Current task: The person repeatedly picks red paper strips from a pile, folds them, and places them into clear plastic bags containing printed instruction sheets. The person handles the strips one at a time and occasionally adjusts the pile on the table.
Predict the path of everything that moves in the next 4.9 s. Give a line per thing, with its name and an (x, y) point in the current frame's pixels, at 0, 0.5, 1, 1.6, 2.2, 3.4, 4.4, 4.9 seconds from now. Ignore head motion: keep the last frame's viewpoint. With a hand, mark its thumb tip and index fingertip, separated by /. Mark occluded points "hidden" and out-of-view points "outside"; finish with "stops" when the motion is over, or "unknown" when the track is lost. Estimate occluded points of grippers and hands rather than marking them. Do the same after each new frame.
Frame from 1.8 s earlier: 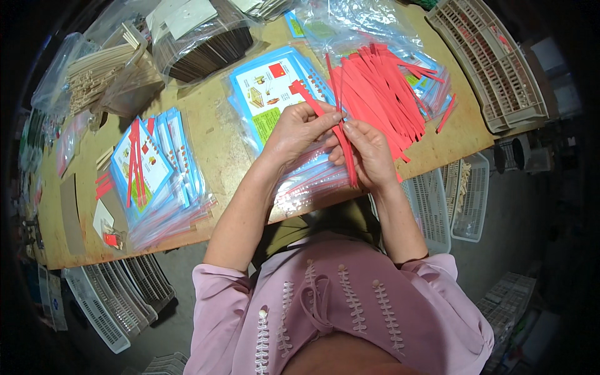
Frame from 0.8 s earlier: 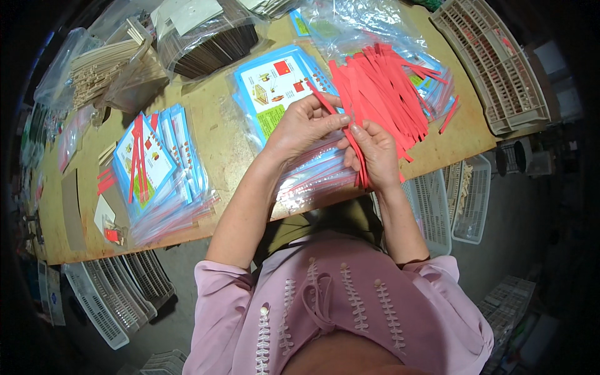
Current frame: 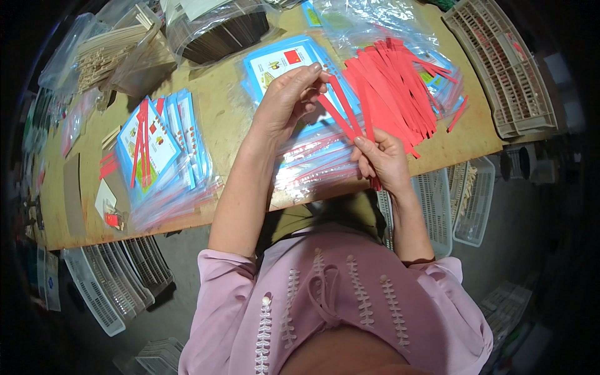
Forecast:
bunch of red paper strips: (361, 134) (358, 138) (360, 137) (361, 140) (362, 142) (363, 131) (378, 135) (381, 148)
left hand: (316, 65)/(327, 79) (326, 79)/(326, 93) (327, 78)/(326, 88) (324, 78)/(331, 84) (342, 95)/(344, 93) (331, 81)/(333, 85) (310, 73)/(308, 75) (301, 141)/(295, 140)
right hand: (359, 137)/(353, 142) (358, 142)/(351, 147) (358, 142)/(356, 154) (361, 142)/(351, 149) (364, 143)/(352, 154) (365, 133)/(353, 133) (376, 126)/(360, 124) (379, 138)/(363, 136)

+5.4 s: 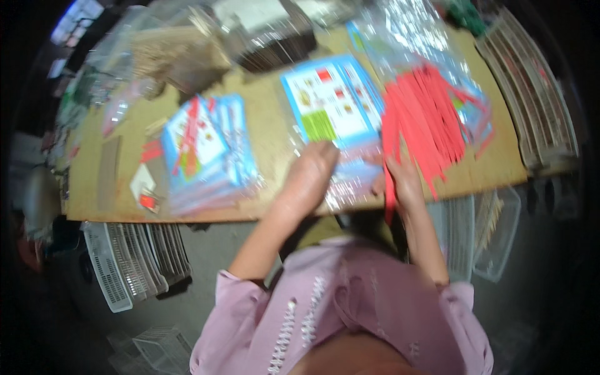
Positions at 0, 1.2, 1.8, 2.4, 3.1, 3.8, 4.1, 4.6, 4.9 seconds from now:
bunch of red paper strips: (390, 155) (383, 152) (375, 153) (368, 151) (362, 157) (354, 172) (356, 161) (353, 158) (345, 129)
clear bag with instruction sheet: (325, 108) (309, 119) (304, 120) (301, 120) (296, 115) (296, 113) (329, 117) (318, 117) (334, 120)
left hand: (326, 166)/(333, 157) (343, 159)/(331, 159) (344, 153)/(330, 156) (342, 156)/(327, 155) (321, 130)/(320, 125) (329, 125)/(328, 121) (348, 154)/(349, 148) (342, 151)/(342, 145) (352, 160)/(356, 151)
right hand: (390, 155)/(375, 157) (383, 150)/(368, 152) (377, 148)/(361, 151) (369, 148)/(354, 146) (362, 156)/(351, 144) (350, 166)/(343, 154) (353, 153)/(343, 157) (384, 192)/(369, 170) (368, 170)/(356, 151)

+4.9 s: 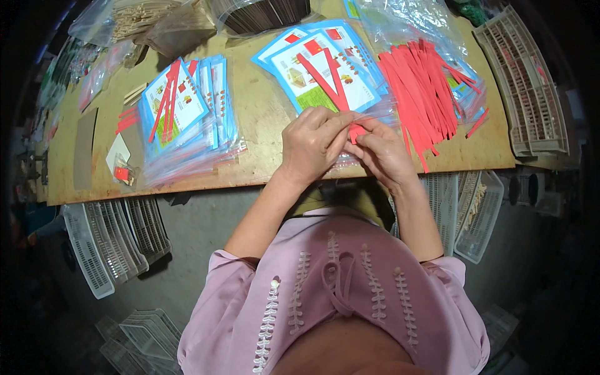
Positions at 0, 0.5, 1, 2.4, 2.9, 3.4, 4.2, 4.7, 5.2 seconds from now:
bunch of red paper strips: (336, 94) (325, 77) (209, 90) (177, 98) stops
clear bag with instruction sheet: (325, 82) (322, 79) (211, 97) (181, 103) stops
bunch of red paper strips: hidden hidden hidden (419, 102) (382, 90) (384, 97) (380, 106) (375, 90) (379, 98)
clear bag with instruction sheet: (277, 51) (277, 51) (277, 51) (308, 65) (301, 63) stops
left hand: (342, 126)/(347, 116) (340, 127)/(345, 118) (179, 126)/(180, 119) (350, 84)/(359, 82) (379, 84)/(381, 86) (379, 91)/(381, 91) (374, 87)/(375, 94) (382, 89)/(383, 93) (380, 86)/(378, 87)
right hand: (359, 138)/(346, 117) (353, 133)/(341, 112) (366, 156)/(352, 152) (418, 104)/(420, 106) (391, 105)/(384, 100) (386, 101)/(379, 105) (389, 102)/(377, 105) (403, 96)/(391, 94) (375, 105)/(370, 105)

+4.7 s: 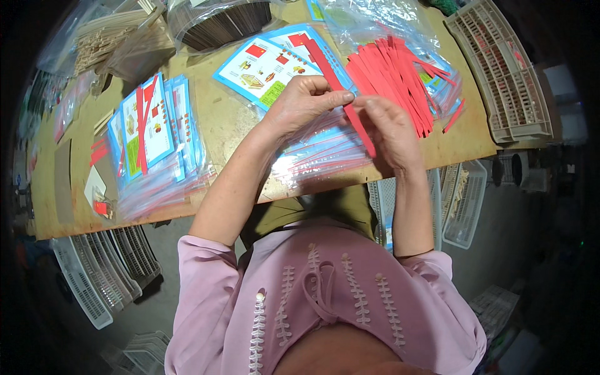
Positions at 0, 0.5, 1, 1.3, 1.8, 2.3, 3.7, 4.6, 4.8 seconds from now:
bunch of red paper strips: (342, 97) (346, 106) (355, 110) (356, 110) (352, 111) (349, 112) (343, 104) (352, 110) (353, 110)
right hand: (372, 100)/(360, 98) (343, 113)/(338, 113) (353, 105)/(340, 110) (354, 107)/(342, 112) (359, 106)/(342, 111) (355, 110)/(346, 117) (353, 104)/(349, 107) (345, 109)/(342, 114) (342, 111)/(341, 114)

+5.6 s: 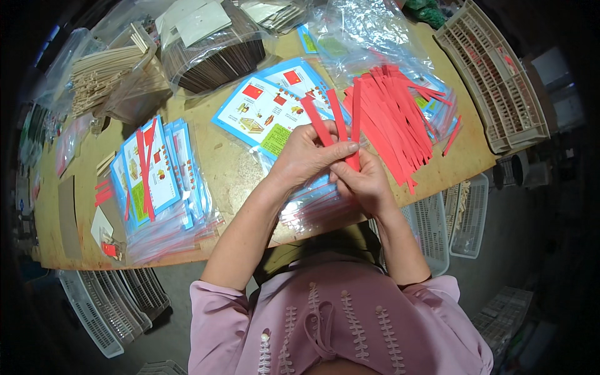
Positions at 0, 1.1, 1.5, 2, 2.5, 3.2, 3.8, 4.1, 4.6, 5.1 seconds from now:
bunch of red paper strips: (343, 141) (335, 149) (345, 156) (349, 159) (352, 160) (376, 164) (360, 156) (346, 153) (336, 156) (352, 147)
clear bag with instruction sheet: (262, 118) (262, 118) (262, 118) (262, 118) (262, 118) (266, 124) (269, 118) (263, 130) (276, 118) (263, 147)
left hand: (353, 145)/(353, 139) (337, 122)/(339, 125) (340, 135)/(343, 124) (336, 141)/(348, 128) (340, 138)/(347, 129) (318, 167)/(307, 156) (292, 156)/(287, 145) (315, 163)/(325, 132) (328, 165)/(326, 156) (332, 168)/(352, 152)
right hand: (334, 160)/(331, 154) (348, 156)/(330, 174) (349, 158)/(333, 167) (351, 158)/(336, 163) (354, 162)/(340, 166) (376, 160)/(377, 140) (371, 153)/(378, 119) (346, 152)/(346, 123) (336, 164)/(328, 135) (343, 150)/(345, 126)

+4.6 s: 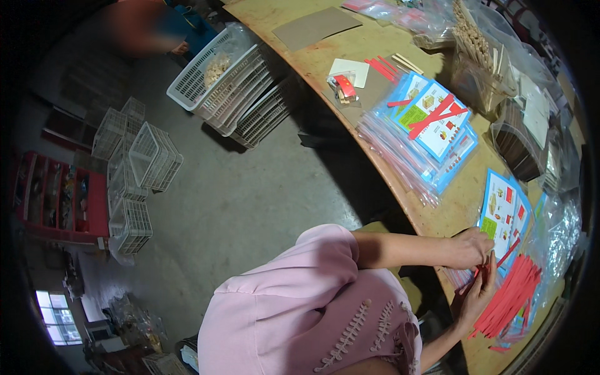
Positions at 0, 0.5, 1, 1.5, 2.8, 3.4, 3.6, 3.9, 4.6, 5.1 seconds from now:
bunch of red paper strips: (487, 267) (488, 275) (481, 276) (489, 268) (470, 275) (473, 271) (474, 271) (477, 286) stops
clear bag with instruction sheet: (499, 212) (486, 213) (486, 217) (487, 221) (478, 220) (479, 215) (495, 216) (473, 202) stops
left hand: (476, 264)/(482, 260) (483, 269)/(496, 277) (474, 273)/(483, 270) (475, 264)/(496, 273) (460, 264)/(469, 262) (472, 233)/(473, 231) (480, 222)/(485, 222) (465, 226)/(468, 223) (461, 230)/(465, 226) (460, 241)/(466, 236)
right hand: (483, 270)/(498, 254) (487, 270)/(498, 263) (482, 271)/(497, 261) (477, 267)/(494, 259) (476, 261)/(468, 263) (472, 260)/(468, 264) (471, 261)/(471, 260) (477, 284)/(497, 277) (475, 289)/(500, 281) (475, 289)/(497, 275)

